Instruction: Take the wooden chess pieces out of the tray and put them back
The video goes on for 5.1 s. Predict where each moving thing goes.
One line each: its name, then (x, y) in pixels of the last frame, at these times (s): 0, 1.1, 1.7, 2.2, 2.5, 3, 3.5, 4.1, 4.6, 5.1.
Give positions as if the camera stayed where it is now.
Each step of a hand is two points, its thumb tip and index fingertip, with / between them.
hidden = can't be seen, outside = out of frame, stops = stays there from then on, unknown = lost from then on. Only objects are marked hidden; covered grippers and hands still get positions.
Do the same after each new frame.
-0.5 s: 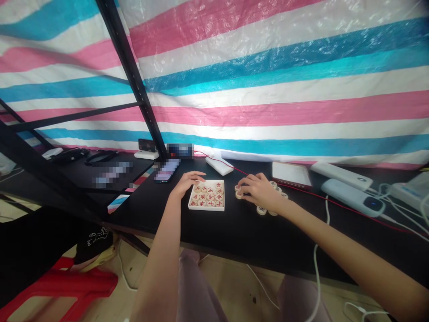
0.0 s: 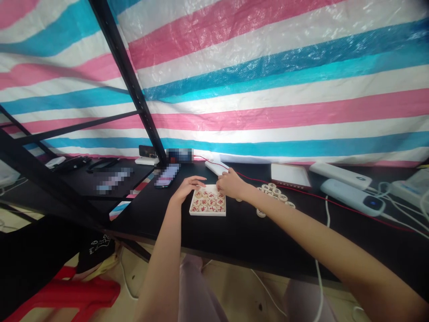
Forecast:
round wooden chess piece: hidden hidden hidden hidden hidden (211, 195) (211, 195) (211, 195) (211, 193) (244, 203)
round wooden chess piece: hidden (211, 196) (211, 196) (212, 194) (207, 191) (235, 194) (239, 206) (236, 203) stops
round wooden chess piece: (221, 191) (238, 191) stops
right hand: (220, 189)/(221, 189) (251, 200)/(248, 195) (247, 197)/(250, 199) (212, 195)/(213, 193) (205, 194)/(210, 194) (235, 194)/(236, 191) (241, 206)/(238, 202) (232, 200)/(229, 199) (211, 192)/(212, 195) (248, 201)/(246, 203)

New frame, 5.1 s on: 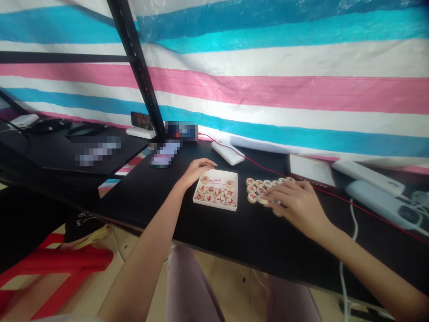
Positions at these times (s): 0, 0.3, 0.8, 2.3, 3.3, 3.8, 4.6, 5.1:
round wooden chess piece: (230, 184) (230, 184) (230, 184) (230, 184) (230, 184) (230, 184) (229, 178) (247, 173)
round wooden chess piece: (230, 192) (230, 192) (230, 192) (230, 192) (264, 196) (266, 208) stops
round wooden chess piece: (221, 191) (221, 191) (221, 191) (256, 206) stops
right hand: (268, 198)/(265, 199) (268, 200)/(267, 204) (240, 193)/(235, 190) (264, 211)/(259, 209) (265, 196)/(258, 191) (275, 213)/(270, 209) (231, 179)/(230, 180) (247, 172)/(250, 170)

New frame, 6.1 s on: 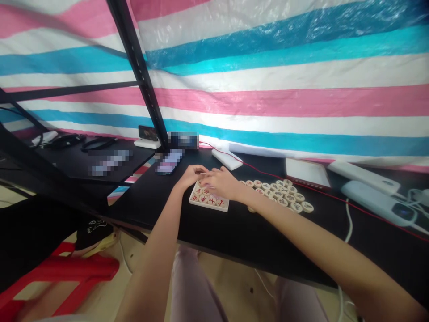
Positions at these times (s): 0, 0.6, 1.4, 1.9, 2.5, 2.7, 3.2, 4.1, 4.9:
round wooden chess piece: (202, 182) (221, 181) (236, 185) stops
round wooden chess piece: (197, 191) (197, 191) (197, 191) (200, 186) (227, 174) (239, 189) (237, 193) hidden (235, 190)
round wooden chess piece: (208, 194) (208, 194) (208, 194) (208, 194) (208, 194) (208, 194) (208, 194) (205, 185) (246, 190)
right hand: (207, 189)/(205, 189) (218, 184)/(216, 180) (236, 184)/(234, 180) (202, 184)/(200, 186) (225, 175)/(224, 173) (240, 185)/(240, 184) (238, 193)/(238, 193) (205, 190)/(207, 190) (248, 192)/(244, 189)

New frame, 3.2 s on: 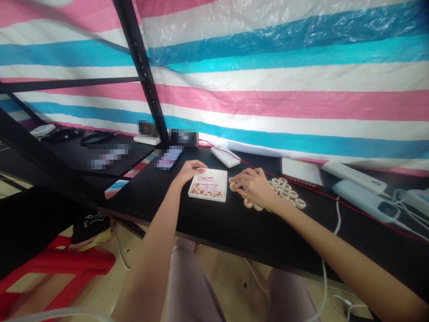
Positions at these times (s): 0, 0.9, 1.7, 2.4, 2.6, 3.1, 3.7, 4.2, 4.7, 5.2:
round wooden chess piece: (219, 195) (219, 195) (219, 195) (219, 195) (219, 195) (219, 195) (219, 195) (220, 193) (223, 193) (234, 195)
round wooden chess piece: (201, 187) (204, 180) (242, 185) (239, 186) (240, 186) (240, 187) hidden hidden hidden hidden
right hand: (234, 188)/(234, 189) (203, 185)/(205, 185) (244, 187)/(241, 185) (241, 186)/(238, 182) (241, 186)/(240, 185) (245, 190)/(241, 189) (216, 190)/(212, 189) (219, 194)/(219, 193) (221, 194)/(222, 193) (233, 191)/(234, 193)

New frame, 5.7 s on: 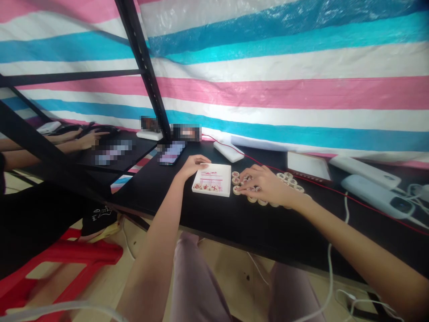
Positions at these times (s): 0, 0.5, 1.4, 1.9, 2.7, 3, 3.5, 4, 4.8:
round wooden chess piece: (206, 187) (206, 187) (206, 187) (206, 187) (206, 187) (206, 187) (206, 187) (206, 186) (235, 189)
round wooden chess piece: (214, 188) (214, 188) (231, 177) (245, 188) stops
right hand: (242, 192)/(237, 191) (242, 193)/(237, 191) (233, 179)/(231, 177) (246, 188)/(243, 186) (247, 190)/(245, 190) (248, 193)/(246, 193) (249, 194)/(244, 191) (214, 186)/(207, 190) (237, 190)/(235, 188)

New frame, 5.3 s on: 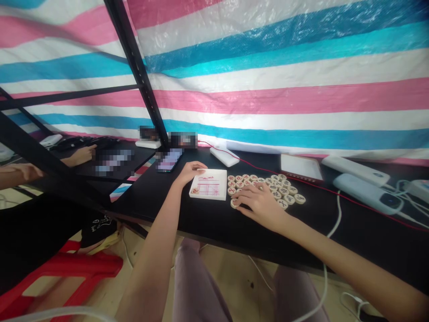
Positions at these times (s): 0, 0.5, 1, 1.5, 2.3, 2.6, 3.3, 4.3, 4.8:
round wooden chess piece: (195, 191) (195, 191) (193, 190) (211, 184) (242, 202) stops
left hand: (206, 172)/(206, 169) (206, 173)/(206, 169) (205, 174)/(205, 169) (206, 173)/(205, 169) (206, 172)/(206, 169) (206, 173)/(206, 169) (206, 171)/(205, 169) (194, 164)/(190, 151) (195, 164)/(192, 153)
right hand: (237, 205)/(236, 206) (230, 196)/(229, 200) (195, 193)/(191, 193) (211, 186)/(212, 185) (244, 202)/(244, 204) (242, 201)/(243, 203) (276, 181)/(271, 179) (305, 170)/(298, 167) (300, 175)/(292, 171)

